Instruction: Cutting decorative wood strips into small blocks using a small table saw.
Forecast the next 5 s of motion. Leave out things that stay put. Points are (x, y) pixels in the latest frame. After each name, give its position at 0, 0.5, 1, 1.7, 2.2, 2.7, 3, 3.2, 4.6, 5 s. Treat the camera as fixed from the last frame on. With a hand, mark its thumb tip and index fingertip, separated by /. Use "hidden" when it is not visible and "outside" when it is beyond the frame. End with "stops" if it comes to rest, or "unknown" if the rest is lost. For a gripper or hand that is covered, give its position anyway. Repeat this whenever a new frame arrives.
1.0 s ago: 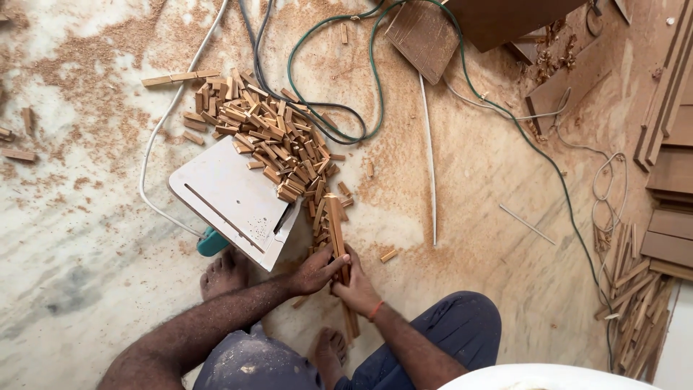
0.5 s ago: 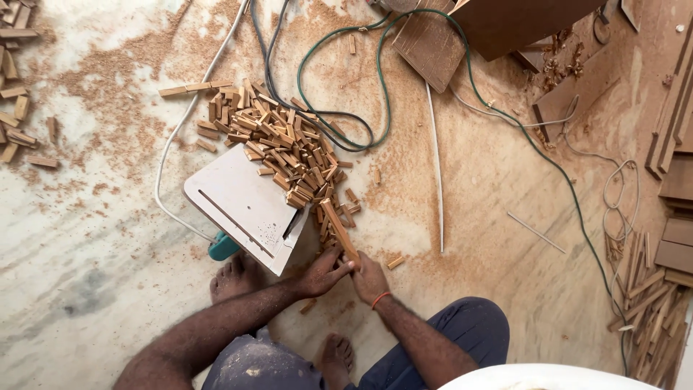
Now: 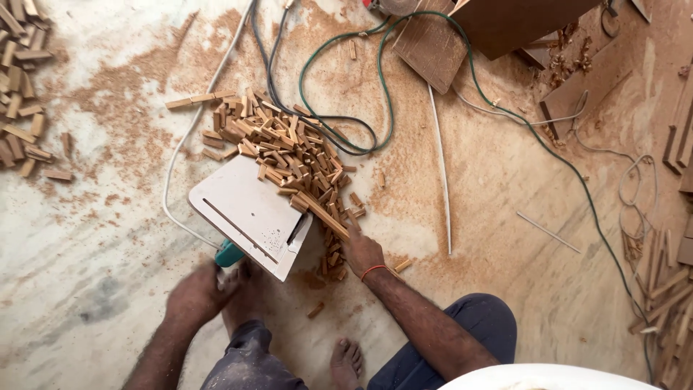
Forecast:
bundle of wood strips: (341, 231) (339, 228) (334, 236) (339, 219) (338, 243) (303, 286) (317, 282) (346, 259) (342, 233) (320, 279)
left hand: (244, 287)/(225, 277) (237, 257)/(238, 229) (249, 254)/(239, 227) (254, 252)/(241, 223) (255, 252)/(239, 224) (296, 284)/(278, 278) (296, 278)/(274, 263) (290, 285)/(263, 261) (249, 251)/(228, 243) (311, 272)/(298, 258)
right hand: (343, 243)/(352, 234) (341, 241)/(349, 225) (341, 249)/(346, 237) (335, 225)/(342, 215) (333, 243)/(334, 237) (299, 288)/(306, 275) (325, 295)/(332, 284) (345, 272)/(349, 267) (335, 245)/(342, 245) (317, 293)/(320, 278)

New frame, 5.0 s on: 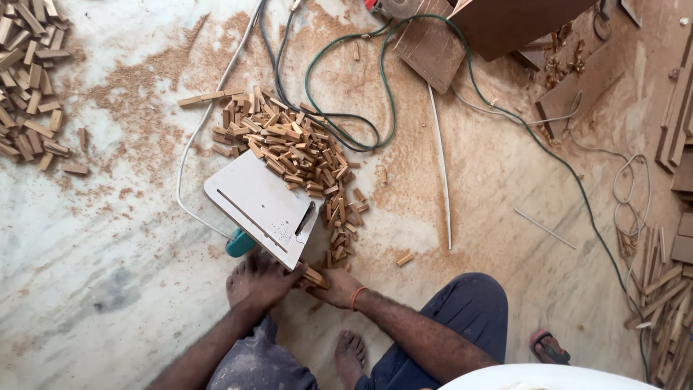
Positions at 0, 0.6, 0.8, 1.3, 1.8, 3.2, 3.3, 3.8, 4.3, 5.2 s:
bundle of wood strips: (314, 277) (335, 220) (324, 205) (320, 209) (330, 252) (320, 204) (320, 204) (326, 225) (316, 201) (373, 217)
left hand: (305, 271)/(293, 257) (268, 283)/(260, 283) (242, 259)/(235, 224) (255, 249)/(243, 222) (246, 252)/(228, 254) (240, 250)/(241, 223) (245, 249)/(244, 225) (252, 250)/(242, 220) (258, 249)/(243, 217) (250, 269)/(234, 264)
right hand: (311, 291)/(314, 277) (346, 239)/(347, 228) (331, 226)/(336, 224) (330, 234)/(334, 228) (332, 267)/(333, 264) (327, 224)/(333, 220) (328, 224)/(333, 221) (327, 240)/(330, 236) (322, 219)/(324, 216) (360, 234)/(372, 225)

